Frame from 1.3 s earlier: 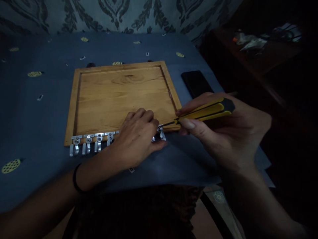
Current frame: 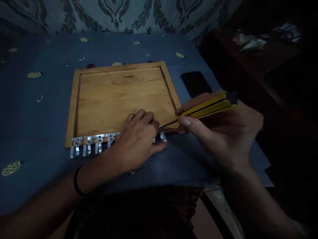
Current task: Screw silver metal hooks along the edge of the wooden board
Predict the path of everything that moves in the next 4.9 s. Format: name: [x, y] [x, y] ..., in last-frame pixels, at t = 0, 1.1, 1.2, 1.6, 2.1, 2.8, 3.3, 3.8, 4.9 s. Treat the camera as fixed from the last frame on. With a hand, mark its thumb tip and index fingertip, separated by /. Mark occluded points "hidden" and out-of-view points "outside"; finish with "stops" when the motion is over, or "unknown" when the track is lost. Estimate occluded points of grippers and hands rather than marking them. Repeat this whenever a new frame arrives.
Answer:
yellow and black screwdriver: [200, 111] [199, 113] [245, 97] [209, 109] [203, 110] [196, 113] [195, 111] [253, 95] [199, 113]
right hand: [171, 119]/[180, 117] [173, 121]/[181, 112] [209, 101]/[213, 96] [184, 113]/[190, 107] [181, 113]/[184, 107] [175, 123]/[175, 122] [168, 121]/[175, 116] [213, 99]/[208, 99] [168, 120]/[181, 119]

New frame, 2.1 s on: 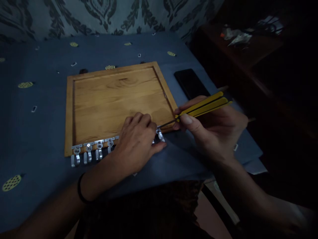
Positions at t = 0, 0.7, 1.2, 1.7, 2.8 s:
yellow and black screwdriver: [196, 111] [190, 114] [189, 113] [239, 96] [193, 113]
right hand: [176, 115]/[178, 109] [171, 125]/[171, 124] [165, 123]/[170, 118] [204, 101]/[200, 100] [165, 122]/[176, 120]

